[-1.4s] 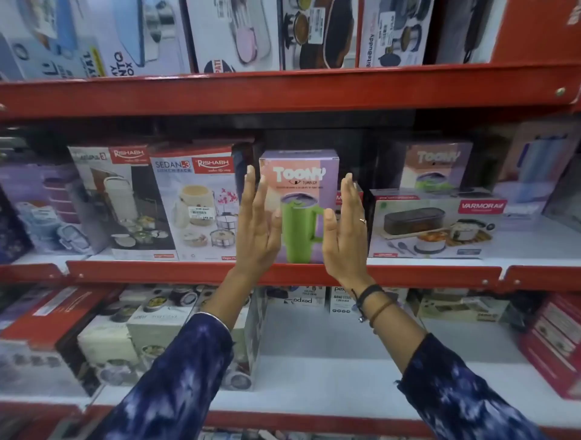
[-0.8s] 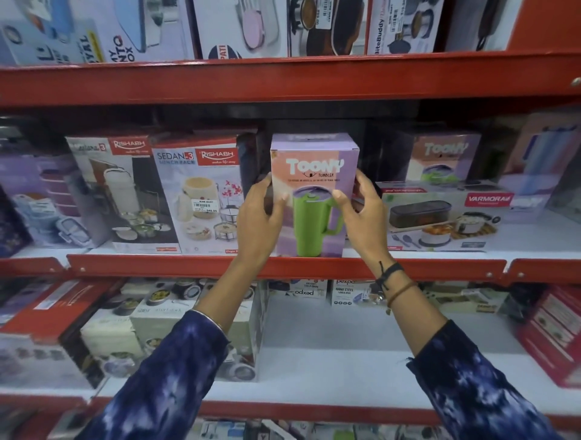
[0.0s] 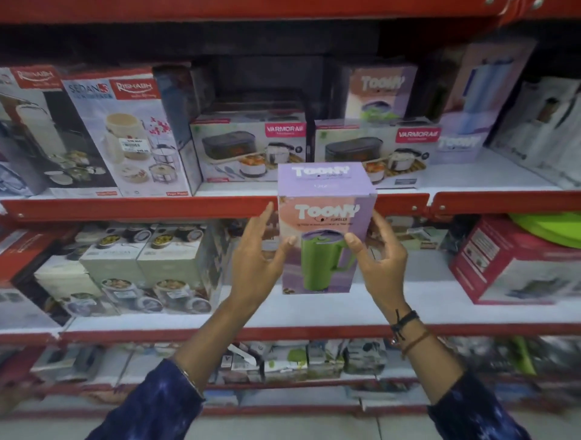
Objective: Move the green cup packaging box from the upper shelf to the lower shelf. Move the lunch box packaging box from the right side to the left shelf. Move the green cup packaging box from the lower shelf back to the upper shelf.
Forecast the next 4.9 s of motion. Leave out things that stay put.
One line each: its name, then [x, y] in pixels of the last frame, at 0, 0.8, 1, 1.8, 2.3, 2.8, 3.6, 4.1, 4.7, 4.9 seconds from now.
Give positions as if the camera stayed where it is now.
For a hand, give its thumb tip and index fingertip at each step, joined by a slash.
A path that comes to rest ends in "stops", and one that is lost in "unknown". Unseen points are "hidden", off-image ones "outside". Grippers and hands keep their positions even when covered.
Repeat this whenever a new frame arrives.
purple Toony green cup box: [323, 231] [325, 274] stops
white Varmora lunch box carton: [374, 154] [374, 154] [374, 154] [373, 154] [336, 171] [303, 202] [246, 155] [246, 162] stops
left hand: [291, 236]/[270, 201] [303, 285]/[301, 263] [307, 264]/[297, 247] [323, 165]/[314, 145] [270, 181]/[255, 156] [240, 214]/[225, 192] [215, 173]/[196, 141] [227, 187]/[208, 161] [291, 268]/[288, 242] [298, 287]/[291, 265]
right hand: [351, 233]/[367, 209] [345, 284]/[354, 262] [354, 273]/[364, 254] [429, 155]/[430, 150] [407, 175]/[413, 159] [374, 203]/[383, 183] [296, 169]/[312, 145] [296, 176]/[299, 141] [365, 253]/[371, 240] [357, 268]/[356, 261]

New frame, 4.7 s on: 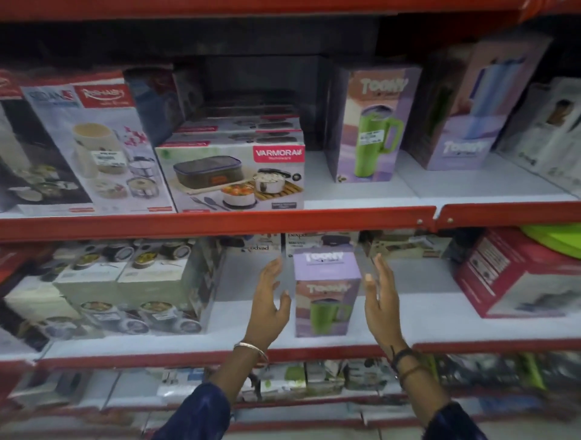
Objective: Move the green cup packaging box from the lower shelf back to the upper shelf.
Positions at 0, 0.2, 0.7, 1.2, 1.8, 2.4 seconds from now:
purple Toony green cup box: [325, 293] [325, 293] [332, 286] [337, 244] [385, 164] [388, 139]
left hand: [287, 290]/[283, 262] [295, 308]/[287, 283] [301, 310]/[297, 288] [295, 237]/[290, 217] [351, 178]/[332, 143] [364, 153]/[351, 122]
right hand: [367, 273]/[374, 257] [359, 288]/[357, 278] [367, 299]/[368, 279] [384, 222]/[380, 207] [414, 175]/[443, 130] [416, 142]/[441, 103]

